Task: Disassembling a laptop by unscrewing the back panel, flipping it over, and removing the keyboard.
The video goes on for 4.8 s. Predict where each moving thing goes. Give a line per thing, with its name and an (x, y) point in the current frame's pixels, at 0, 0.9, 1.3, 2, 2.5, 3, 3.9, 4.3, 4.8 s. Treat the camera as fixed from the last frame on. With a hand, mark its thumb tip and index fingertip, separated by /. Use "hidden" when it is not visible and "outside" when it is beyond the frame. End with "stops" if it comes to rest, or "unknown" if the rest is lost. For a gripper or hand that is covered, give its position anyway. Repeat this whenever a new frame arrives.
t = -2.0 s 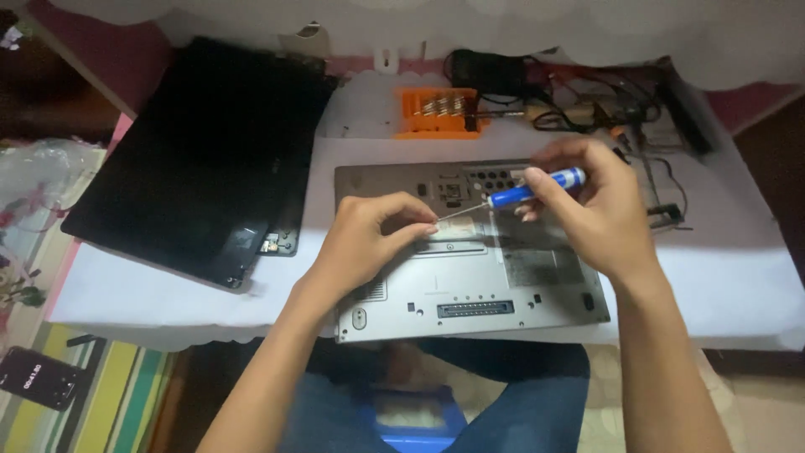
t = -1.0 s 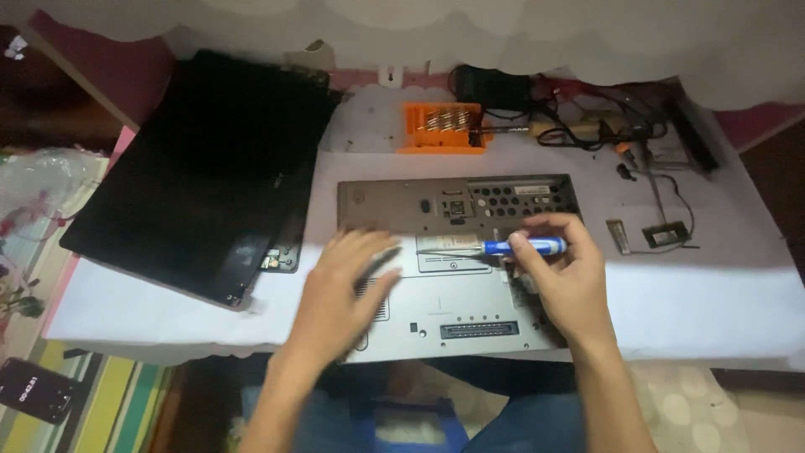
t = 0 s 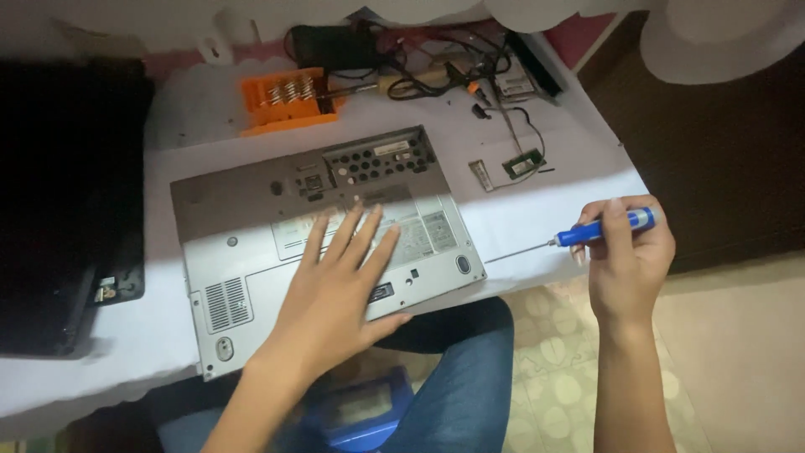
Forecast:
silver Dell laptop: (324, 249) (319, 246) (328, 242) (364, 283) (362, 285) (327, 296) (314, 294) (310, 295) (290, 293)
blue-handled screwdriver: (576, 235) (539, 312) (502, 288) (542, 310) (537, 330) (508, 337) (547, 307) (499, 316) (437, 381)
left hand: (412, 321)/(399, 228) (268, 363)/(242, 274) (169, 221)/(141, 178) (151, 271)/(151, 230) (190, 271)/(159, 220) (168, 263)/(153, 231) (146, 256)/(156, 237) (148, 259)/(155, 241) (96, 269)/(130, 242)
right hand: (612, 201)/(606, 217) (530, 260)/(525, 275) (474, 267)/(470, 263) (507, 308)/(507, 290) (501, 332)/(513, 311) (477, 336)/(487, 311) (561, 262)/(545, 273) (472, 285)/(472, 303) (394, 378)/(395, 383)

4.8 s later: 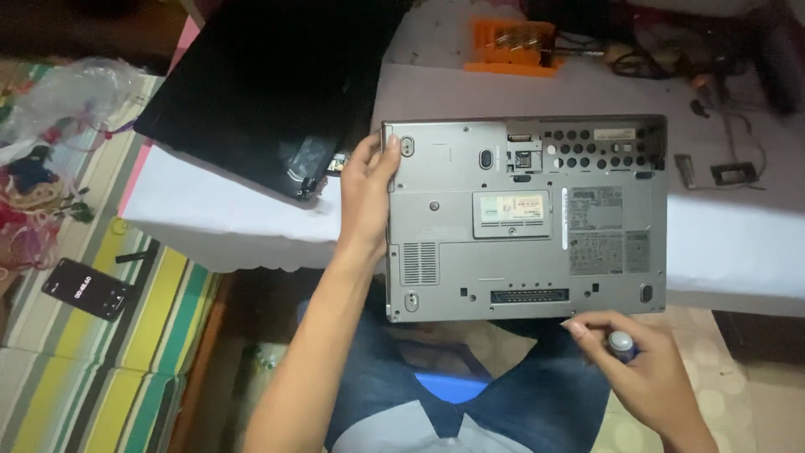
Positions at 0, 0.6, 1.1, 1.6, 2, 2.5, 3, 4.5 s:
silver Dell laptop: (525, 216) (526, 214) (539, 206) (545, 203) stops
blue-handled screwdriver: (620, 346) (625, 336) (649, 314) (671, 306) (548, 158) (477, 141) (456, 167) (455, 197)
left hand: (396, 141)/(397, 134) (387, 143)/(392, 132) (427, 149)/(422, 135) (452, 100)/(412, 109) (436, 100)/(419, 109) (442, 195)/(455, 199) (437, 209)/(444, 211) (463, 216)/(459, 194)
right hand: (573, 329)/(565, 336) (581, 314)/(573, 318) (609, 290)/(602, 292) (632, 287)/(626, 310) (527, 136)/(526, 161) (440, 120)/(471, 150) (436, 154)/(492, 151) (487, 178)/(481, 160)

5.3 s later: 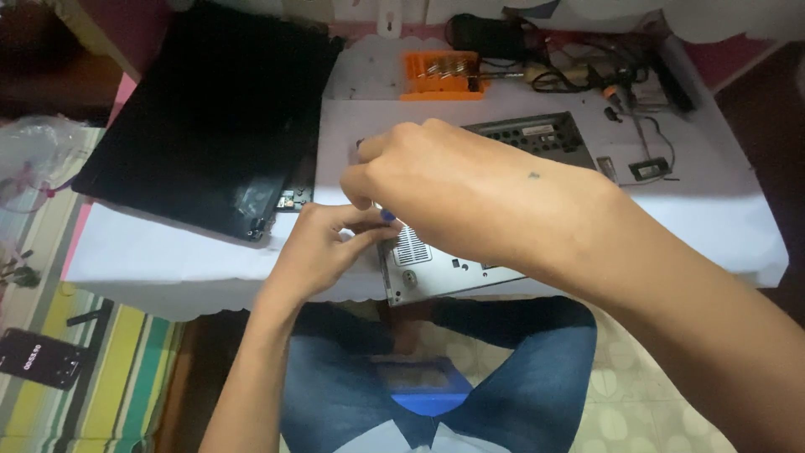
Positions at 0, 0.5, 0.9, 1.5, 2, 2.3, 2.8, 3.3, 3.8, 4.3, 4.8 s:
blue-handled screwdriver: (387, 214) (390, 202) (414, 170) (513, 158) (539, 183) (544, 182) (568, 186) (616, 176) (517, 182) (777, 144) (725, 179)
small memory cover with sticker: (473, 195) (473, 195) (473, 195) (473, 195) (473, 195) (473, 195) (473, 195) (473, 195) (482, 186) (730, 134) (687, 137)
left hand: (393, 235)/(399, 227) (388, 233)/(395, 223) (397, 221)/(401, 215) (425, 203)/(429, 191) (375, 65)/(369, 74) (372, 51)/(377, 53) (433, 238)/(425, 196) (435, 247)/(422, 199) (434, 246)/(424, 198) (437, 252)/(423, 201) (441, 248)/(429, 200)
right hand: (444, 194)/(401, 216) (441, 179)/(396, 198) (411, 191)/(399, 156) (524, 157)/(521, 142) (557, 178)/(558, 173) (559, 179)/(562, 171) (603, 166)/(600, 152) (587, 167)/(580, 160) (521, 183)/(505, 164) (751, 138)/(742, 142) (693, 174)/(687, 189)

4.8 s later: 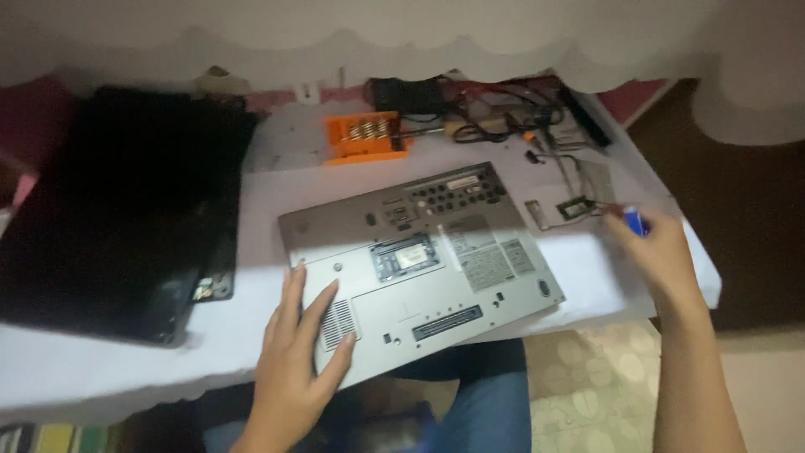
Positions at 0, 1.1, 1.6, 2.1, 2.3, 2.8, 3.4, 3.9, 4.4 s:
silver Dell laptop: (415, 271) (410, 298) (416, 298) (414, 292) (419, 285) (437, 233) (426, 234) (421, 258) (422, 276)
blue-handled screwdriver: (634, 223) (553, 300) (537, 267) (543, 263) (555, 266) (606, 238) (587, 264) (574, 280) (568, 313)
left hand: (352, 338)/(337, 285) (322, 278)/(276, 244) (311, 261)/(274, 260) (307, 266)/(272, 248) (301, 269)/(266, 237) (268, 273)/(188, 188) (277, 292)/(222, 278) (276, 321)/(281, 304) (278, 397)/(308, 318)
right hand: (605, 220)/(603, 233) (511, 294)/(529, 278) (493, 260)/(514, 255) (498, 257)/(522, 250) (511, 255)/(536, 246) (557, 231)/(596, 182) (549, 245)/(575, 222) (574, 308)/(546, 259) (588, 337)/(538, 264)

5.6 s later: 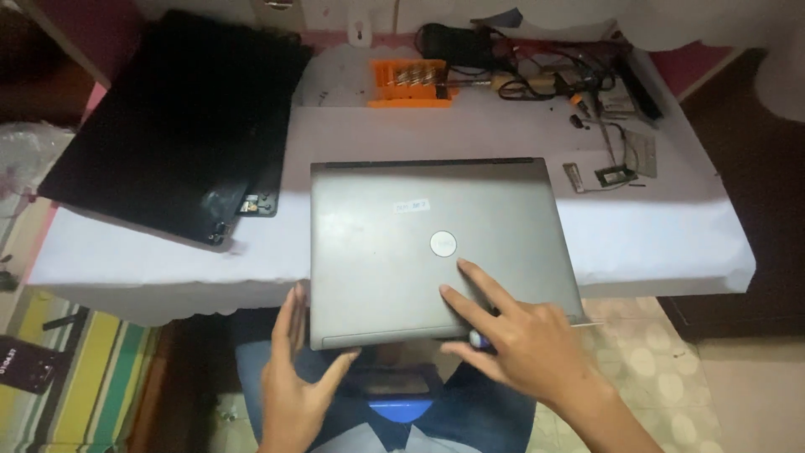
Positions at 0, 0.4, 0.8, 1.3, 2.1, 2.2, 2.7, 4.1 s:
silver Dell laptop: (443, 249) (443, 250) (450, 243) (430, 202) (434, 187) (433, 183) (437, 183) (434, 197)
blue-handled screwdriver: (482, 340) (476, 365) (498, 364) (550, 58) outside outside outside (449, 56)
left hand: (354, 356)/(293, 292) (365, 351)/(308, 278) (353, 329)/(315, 278) (355, 320)/(314, 277) (361, 305)/(355, 275) (362, 303)/(355, 274) (361, 295)/(352, 275) (355, 294)/(350, 267)
right hand: (446, 346)/(448, 293) (460, 341)/(446, 308) (464, 325)/(462, 298) (502, 43)/(510, 33) outside outside outside (445, 61)/(456, 65)

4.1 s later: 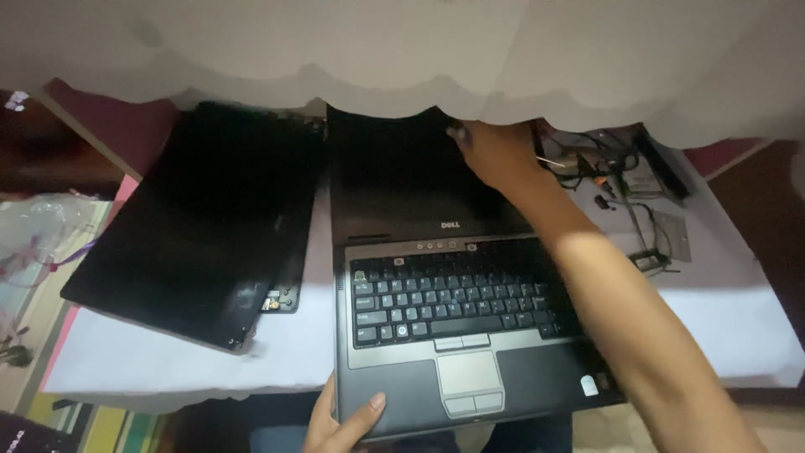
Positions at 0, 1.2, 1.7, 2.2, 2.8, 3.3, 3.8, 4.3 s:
blue-handled screwdriver: (462, 136) (598, 264) (582, 233) (573, 238) (604, 201) (722, 186) outside outside
long hinge cover strip with buttons: (445, 244) (445, 244) (445, 244) (446, 248) (461, 239) (478, 224) (757, 250) (712, 232)
left hand: (377, 388)/(369, 353) (384, 396)/(373, 369) (390, 385)/(364, 354) (407, 283)/(382, 249) (404, 282)/(366, 250) (362, 279)/(340, 241) (349, 316)/(327, 278) (343, 320)/(323, 283)
right hand: (459, 141)/(469, 142) (574, 257)/(564, 234) (556, 242)/(556, 228) (549, 234)/(553, 225) (572, 211)/(561, 196) (636, 201)/(616, 185) outside (765, 299)/(768, 306)

